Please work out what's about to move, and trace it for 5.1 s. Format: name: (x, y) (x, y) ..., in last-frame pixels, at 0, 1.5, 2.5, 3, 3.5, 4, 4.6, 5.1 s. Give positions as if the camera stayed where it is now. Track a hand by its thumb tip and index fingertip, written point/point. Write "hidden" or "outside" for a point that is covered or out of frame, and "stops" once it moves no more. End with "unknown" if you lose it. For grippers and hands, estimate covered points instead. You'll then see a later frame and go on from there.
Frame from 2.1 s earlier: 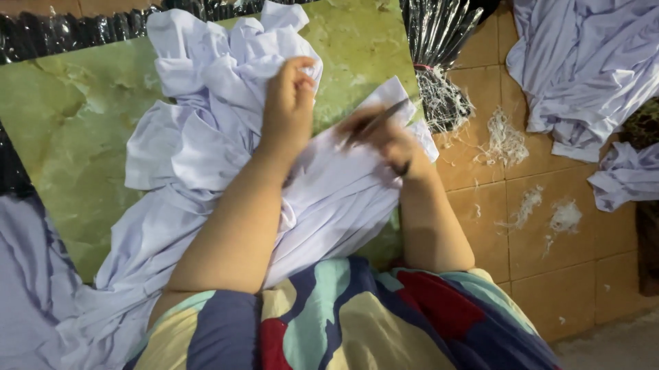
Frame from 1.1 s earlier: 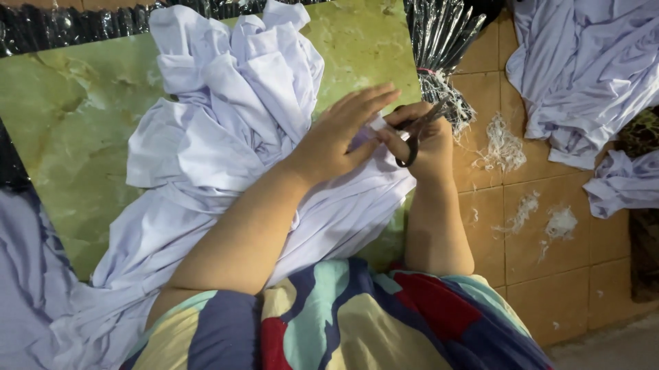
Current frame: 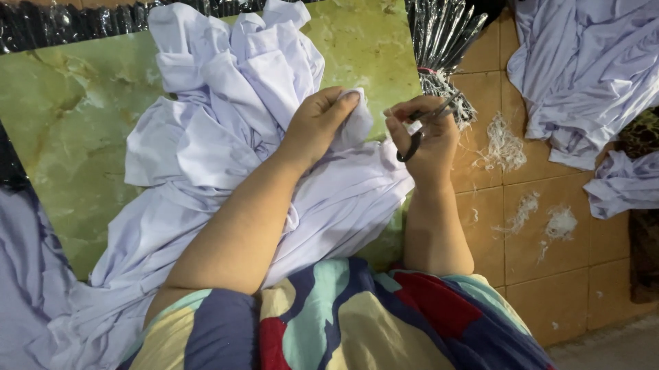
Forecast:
black-handled scissors: (424, 119) (383, 126) (382, 126) (384, 126) (403, 112) (382, 127) stops
left hand: (356, 96)/(352, 117) (362, 102)/(348, 111) (362, 103)/(351, 113) (361, 104)/(350, 115) (351, 89)/(344, 107) (343, 83)/(339, 105) (356, 93)/(348, 114) (353, 91)/(342, 106)
right hand: (382, 117)/(404, 107) (362, 137)/(377, 122) (360, 138)/(375, 124) (364, 134)/(378, 122) (372, 122)/(390, 111) (362, 136)/(375, 120) stops

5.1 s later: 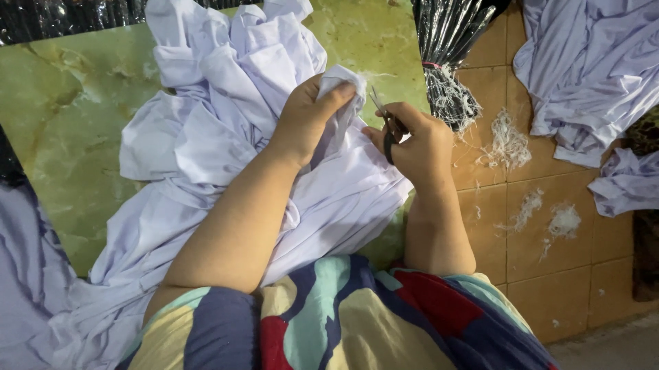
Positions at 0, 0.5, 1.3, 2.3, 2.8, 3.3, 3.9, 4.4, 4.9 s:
black-handled scissors: (387, 119) (386, 124) (386, 124) (427, 113) (456, 107) (381, 127) (385, 124) (425, 109) (337, 140)
pale lavender-white garment: (250, 161) (250, 161) (250, 162) (251, 162) (251, 162) (251, 162) (252, 161) (255, 163) (199, 183)
left hand: (356, 87)/(345, 103) (354, 92)/(339, 106) (367, 102)/(339, 117) (370, 113)/(352, 123) (368, 117)/(360, 123) (351, 90)/(349, 98) (365, 99)/(351, 111) (367, 103)/(356, 115) (306, 141)/(300, 126)
right hand: (367, 132)/(382, 114) (364, 136)/(379, 118) (365, 134)/(380, 117) (388, 112)/(406, 95) (427, 94)/(447, 88) (359, 140)/(372, 126) (364, 135)/(375, 119) (381, 113)/(401, 97) (308, 143)/(323, 122)

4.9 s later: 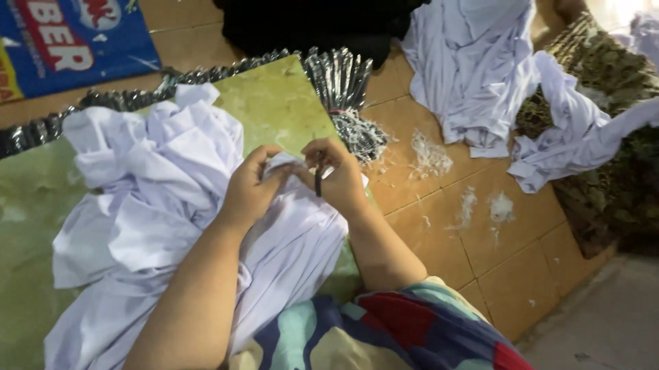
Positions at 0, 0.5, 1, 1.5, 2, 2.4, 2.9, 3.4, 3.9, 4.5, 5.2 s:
black-handled scissors: (319, 166) (317, 155) (389, 125) (388, 135) (356, 149) (348, 143) (349, 142) (348, 145) (354, 146) (378, 132) (389, 137)
pale lavender-white garment: (191, 214) (189, 210) (243, 192) (244, 181) (243, 182) (243, 181) (243, 181) (241, 182) (236, 180) stops
left hand: (290, 169)/(285, 156) (285, 169)/(271, 170) (332, 140)/(317, 146) (341, 135)/(324, 142) (310, 107)/(304, 126) (314, 110)/(305, 129) (320, 116)/(312, 128) (317, 119)/(305, 126) (318, 124)/(303, 123) (322, 125)/(306, 121) (339, 143)/(339, 130)
right hand: (293, 171)/(306, 150) (287, 170)/(298, 147) (350, 127)/(369, 118) (347, 139)/(367, 130) (333, 156)/(343, 141) (330, 157)/(340, 142) (330, 156)/(340, 139) (327, 161)/(339, 139) (335, 158)/(349, 134) (347, 132)/(361, 120) (345, 134)/(374, 124)

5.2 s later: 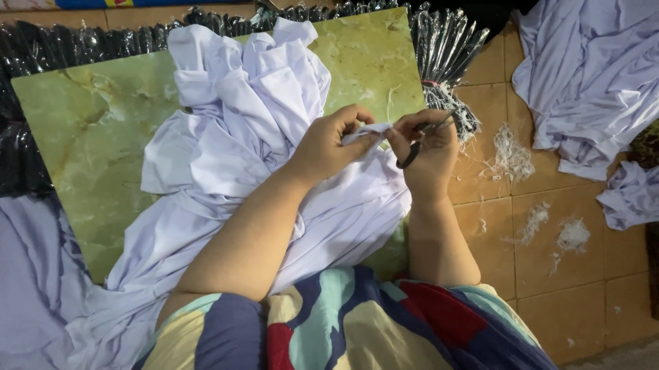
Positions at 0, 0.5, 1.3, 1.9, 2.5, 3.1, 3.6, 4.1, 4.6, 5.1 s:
black-handled scissors: (422, 136) (425, 147) (407, 156) (444, 123) (390, 141) (438, 119) (421, 126) (422, 130) (428, 135) (427, 128)
left hand: (371, 139)/(371, 127) (365, 135)/(346, 138) (360, 132)/(342, 140) (345, 115)/(335, 124) (366, 148)/(369, 116) (369, 140)/(366, 134) (329, 92)/(333, 93) (365, 132)/(381, 141) (371, 141)/(377, 141) (365, 128)/(358, 135)
right hand: (378, 130)/(407, 122) (378, 141)/(403, 130) (362, 154)/(389, 135) (404, 124)/(422, 116) (383, 148)/(386, 132) (407, 111)/(425, 106) (377, 142)/(398, 124) (381, 135)/(403, 121) (385, 133)/(409, 130) (392, 131)/(410, 118)

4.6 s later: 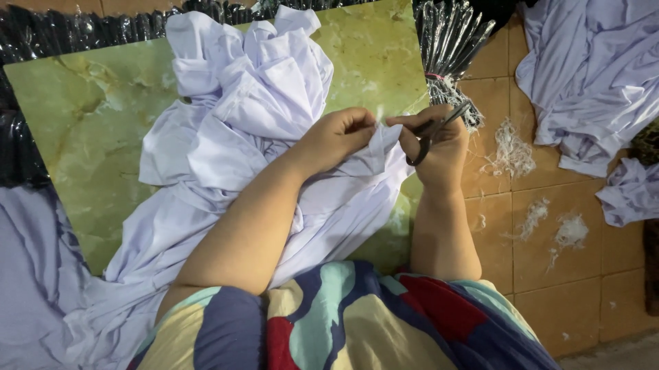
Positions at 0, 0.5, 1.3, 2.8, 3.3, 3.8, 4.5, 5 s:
black-handled scissors: (432, 128) (432, 121) (388, 142) (419, 121) (477, 110) (396, 160) (467, 107) (461, 106)
left hand: (374, 134)/(380, 134) (368, 120)/(361, 128) (351, 95)/(342, 111) (350, 98)/(350, 116) (367, 166)/(364, 118) (294, 99)/(302, 94) (285, 102)/(312, 78) (369, 127)/(381, 114)
right hand: (388, 126)/(413, 123) (395, 123)/(414, 110) (377, 152)/(385, 136) (393, 122)/(407, 108) (469, 107)/(460, 95) (377, 155)/(380, 145) (454, 95)/(461, 82) (448, 103)/(450, 87)

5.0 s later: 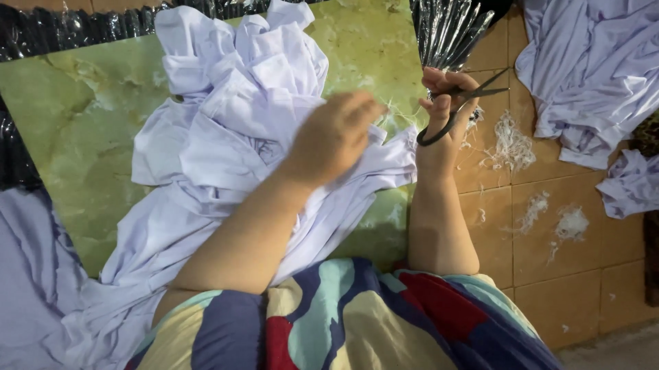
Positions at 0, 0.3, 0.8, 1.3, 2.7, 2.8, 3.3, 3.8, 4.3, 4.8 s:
black-handled scissors: (460, 100) (459, 99) (439, 103) (422, 121) (382, 136) (382, 134) (385, 131) stops
left hand: (366, 122)/(378, 109) (356, 138)/(365, 129) (350, 106)/(356, 99) (350, 102)/(354, 102) (344, 89)/(331, 113) (348, 91)/(334, 117) (353, 94)/(337, 124) (352, 92)/(334, 122) (360, 103)/(350, 122) (360, 107)/(353, 124)
right hand: (447, 97)/(448, 80) (445, 98)/(446, 79) (407, 114)/(419, 94) (381, 128)/(400, 116) (360, 149)/(372, 134) (360, 149)/(372, 133) (360, 145)/(373, 127) (360, 147)/(373, 126) (360, 146)/(381, 124) (363, 142)/(383, 124)

